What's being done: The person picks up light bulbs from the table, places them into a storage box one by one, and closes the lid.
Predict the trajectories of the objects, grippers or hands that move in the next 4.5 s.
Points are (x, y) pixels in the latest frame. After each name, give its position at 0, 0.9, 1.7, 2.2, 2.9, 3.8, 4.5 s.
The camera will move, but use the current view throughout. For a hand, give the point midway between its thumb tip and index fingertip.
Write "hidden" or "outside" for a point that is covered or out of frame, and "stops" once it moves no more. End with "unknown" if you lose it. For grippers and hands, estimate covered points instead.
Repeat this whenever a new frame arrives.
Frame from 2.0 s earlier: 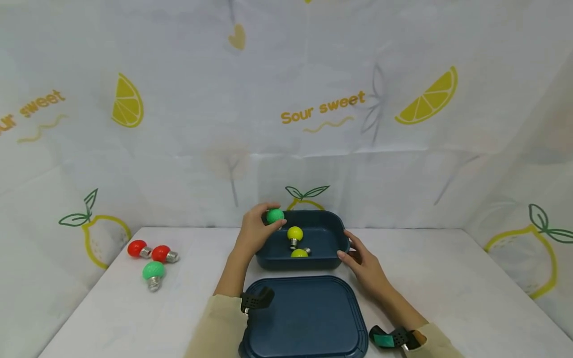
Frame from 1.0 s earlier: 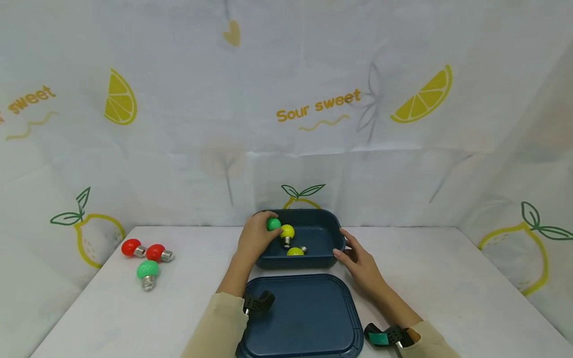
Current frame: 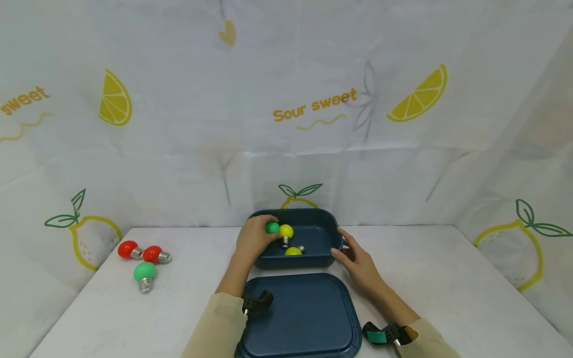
green light bulb: (272, 228) (273, 229) (285, 233) stops
left hand: (286, 229) (287, 231) (285, 227) (278, 222) (225, 236) (175, 243) (160, 257)

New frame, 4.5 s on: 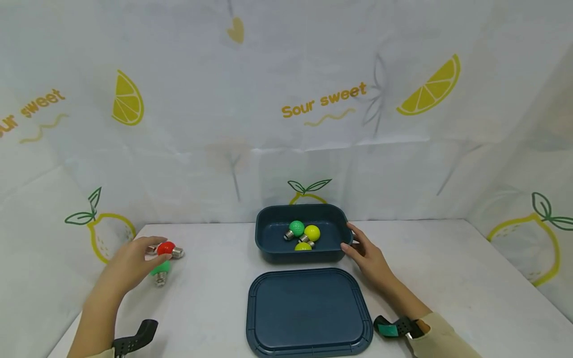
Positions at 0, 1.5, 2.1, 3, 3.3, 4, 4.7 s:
green light bulb: (161, 271) (164, 265) (177, 255) (194, 250) (203, 248) (232, 235) (271, 217)
left hand: (174, 252) (178, 266) (191, 257) (207, 250) (216, 248) (244, 236) (283, 217)

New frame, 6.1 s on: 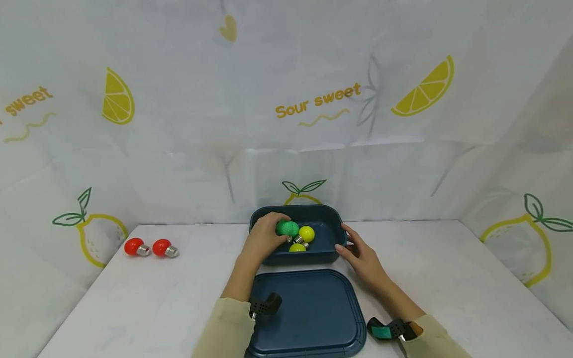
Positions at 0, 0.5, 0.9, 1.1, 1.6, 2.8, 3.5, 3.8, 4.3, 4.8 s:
left hand: (296, 230) (295, 233) (295, 233) (295, 233) (295, 232) (282, 217) (210, 224) (197, 224) (182, 235) (180, 244)

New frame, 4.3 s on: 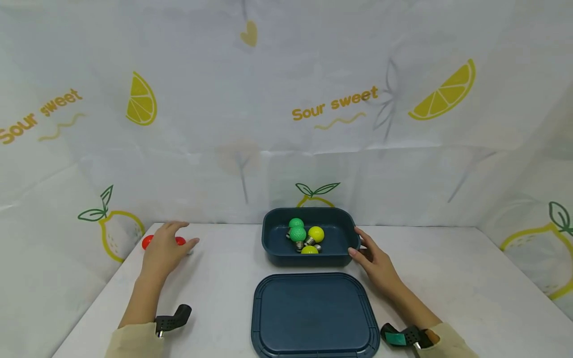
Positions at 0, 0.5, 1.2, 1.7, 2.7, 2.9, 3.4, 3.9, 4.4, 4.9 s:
red light bulb: (182, 243) (181, 244) (184, 245) (190, 242) (207, 227) (215, 226) (254, 215) (284, 207) (293, 219) (298, 224)
left hand: (197, 233) (195, 242) (196, 245) (203, 242) (221, 229) (231, 227) (269, 218) (300, 210) (307, 222) (312, 227)

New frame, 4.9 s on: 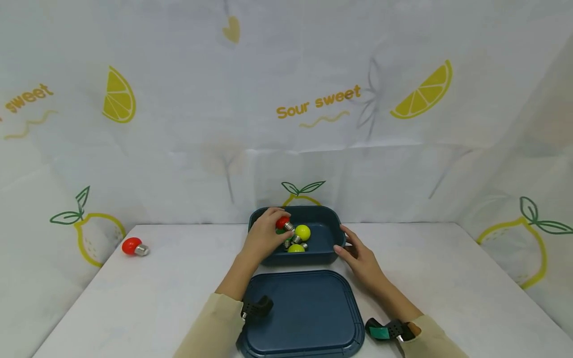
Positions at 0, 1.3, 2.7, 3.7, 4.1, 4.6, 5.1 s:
red light bulb: (284, 223) (287, 227) (279, 231) (274, 238) stops
left hand: (298, 226) (298, 226) (293, 225) (235, 207) (189, 212) (173, 216) (157, 225)

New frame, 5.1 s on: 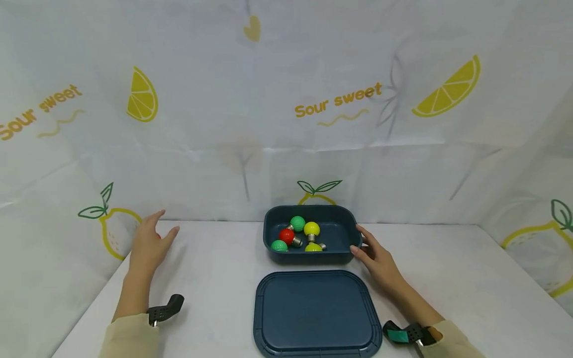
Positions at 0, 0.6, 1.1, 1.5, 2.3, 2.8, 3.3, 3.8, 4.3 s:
red light bulb: hidden (157, 239) (160, 240) (169, 241) (177, 243) (180, 244) (184, 238) (192, 229) (200, 224)
left hand: (175, 221) (170, 234) (172, 238) (182, 241) (194, 246) (196, 246) (201, 238) (209, 227) (215, 224)

